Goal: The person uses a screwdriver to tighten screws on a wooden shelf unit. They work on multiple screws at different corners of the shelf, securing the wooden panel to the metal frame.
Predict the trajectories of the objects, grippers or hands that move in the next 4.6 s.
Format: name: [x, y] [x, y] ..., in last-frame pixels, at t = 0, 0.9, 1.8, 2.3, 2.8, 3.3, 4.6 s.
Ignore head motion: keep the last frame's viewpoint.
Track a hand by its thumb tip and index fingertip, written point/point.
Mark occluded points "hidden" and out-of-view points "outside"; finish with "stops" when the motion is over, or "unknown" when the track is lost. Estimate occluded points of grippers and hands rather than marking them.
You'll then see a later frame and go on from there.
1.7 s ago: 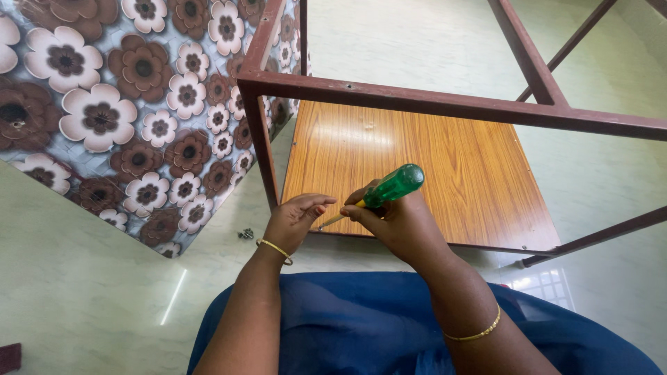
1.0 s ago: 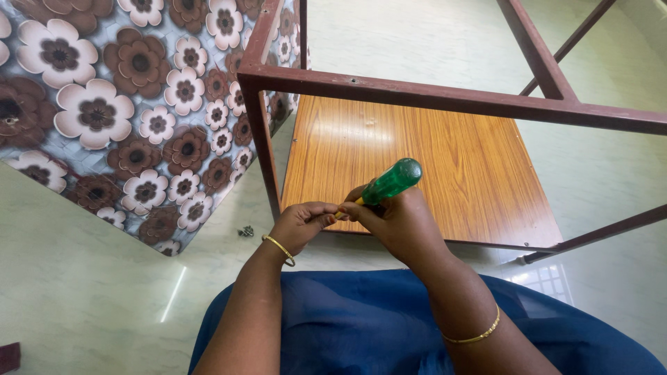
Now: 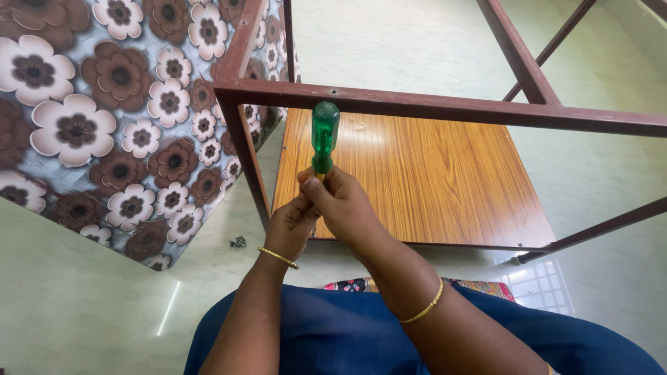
green-handled screwdriver: [323, 159] [329, 172] [340, 177] [351, 171] [341, 174] stops
left hand: [319, 209]/[325, 199] [322, 218]/[323, 215] [327, 219]/[326, 210] stops
right hand: [304, 176]/[300, 178] [301, 185]/[316, 211] [326, 205]/[325, 190] [335, 197]/[333, 187] [331, 203]/[323, 187] [325, 207]/[331, 197] [327, 207]/[330, 193]

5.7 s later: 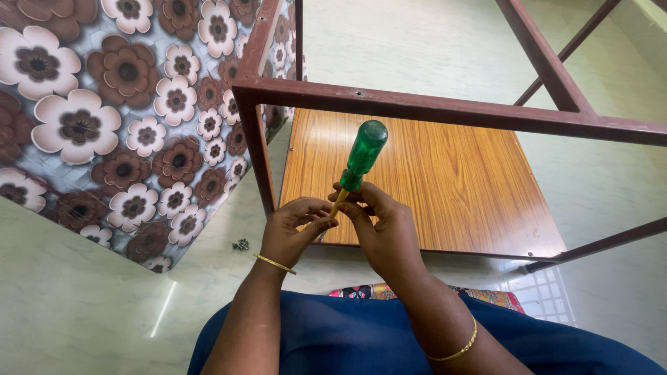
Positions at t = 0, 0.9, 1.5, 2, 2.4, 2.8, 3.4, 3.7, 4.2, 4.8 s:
green-handled screwdriver: [353, 176] [346, 182] [368, 178] [369, 179] [374, 174] [386, 173] stops
left hand: [333, 221]/[332, 210] [337, 223]/[328, 213] [318, 223]/[324, 219] [320, 242]/[321, 235] stops
right hand: [343, 206]/[338, 189] [336, 212]/[333, 197] [350, 207]/[346, 195] [349, 207]/[347, 196] [357, 204]/[352, 191] [364, 201]/[360, 190] stops

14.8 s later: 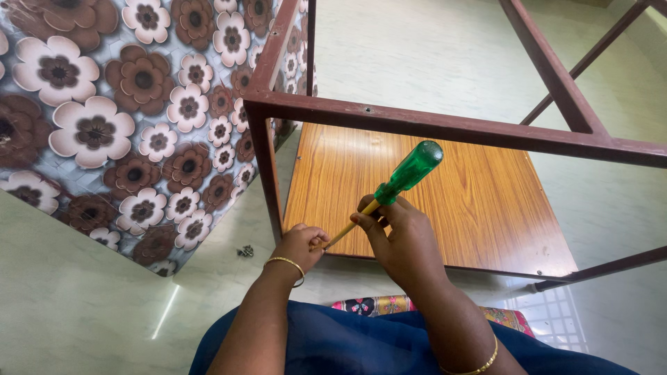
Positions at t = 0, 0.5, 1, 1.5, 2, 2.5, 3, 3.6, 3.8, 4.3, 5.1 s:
green-handled screwdriver: [387, 192] [379, 183] [374, 180] [376, 183] [384, 188] [369, 194] [371, 192] [369, 191] [366, 192] [367, 194] [376, 193]
left hand: [321, 251]/[325, 242] [322, 243]/[335, 237] [325, 240]/[334, 235] [332, 239]/[341, 228] [336, 239]/[340, 230] [344, 246]/[332, 235] [341, 240]/[344, 229] [341, 241]/[336, 232] [345, 243]/[330, 234] [347, 245]/[335, 233] [323, 252]/[322, 246]
right hand: [357, 218]/[362, 210] [358, 211]/[356, 197] [347, 211]/[354, 196] [357, 212]/[356, 194] [353, 214]/[357, 196] [346, 221]/[351, 202] [354, 219]/[352, 201] [347, 222]/[349, 205] [348, 222]/[348, 206] [347, 224]/[343, 211] [352, 224]/[349, 212]

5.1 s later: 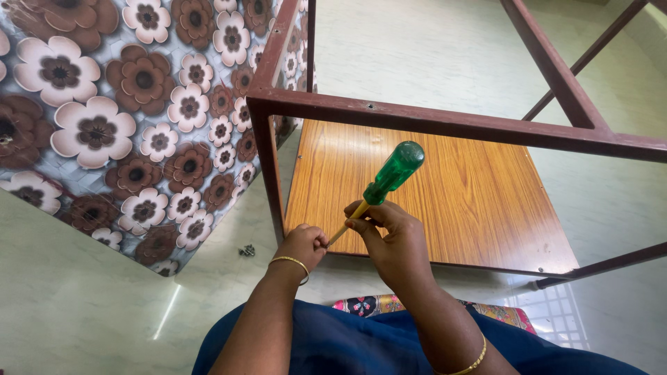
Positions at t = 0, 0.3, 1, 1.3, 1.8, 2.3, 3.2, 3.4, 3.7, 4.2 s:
green-handled screwdriver: [376, 192] [380, 193] [383, 184] [389, 189] [391, 192] [375, 198] [375, 195] [375, 194] [372, 194] [356, 181]
left hand: [323, 252]/[323, 246] [323, 251]/[322, 245] [323, 250]/[322, 246] [322, 252]/[321, 246] [326, 253]/[327, 236] [328, 253]/[329, 236] [325, 244]/[329, 236] [325, 244]/[328, 236] [322, 245]/[327, 238] [330, 238]/[339, 230]
right hand: [353, 222]/[350, 211] [354, 222]/[351, 211] [360, 220]/[358, 210] [364, 218]/[362, 208] [361, 221]/[359, 211] [351, 226]/[350, 215] [350, 224]/[348, 213] [350, 224]/[348, 213] [346, 222]/[345, 211] [340, 214]/[337, 209]

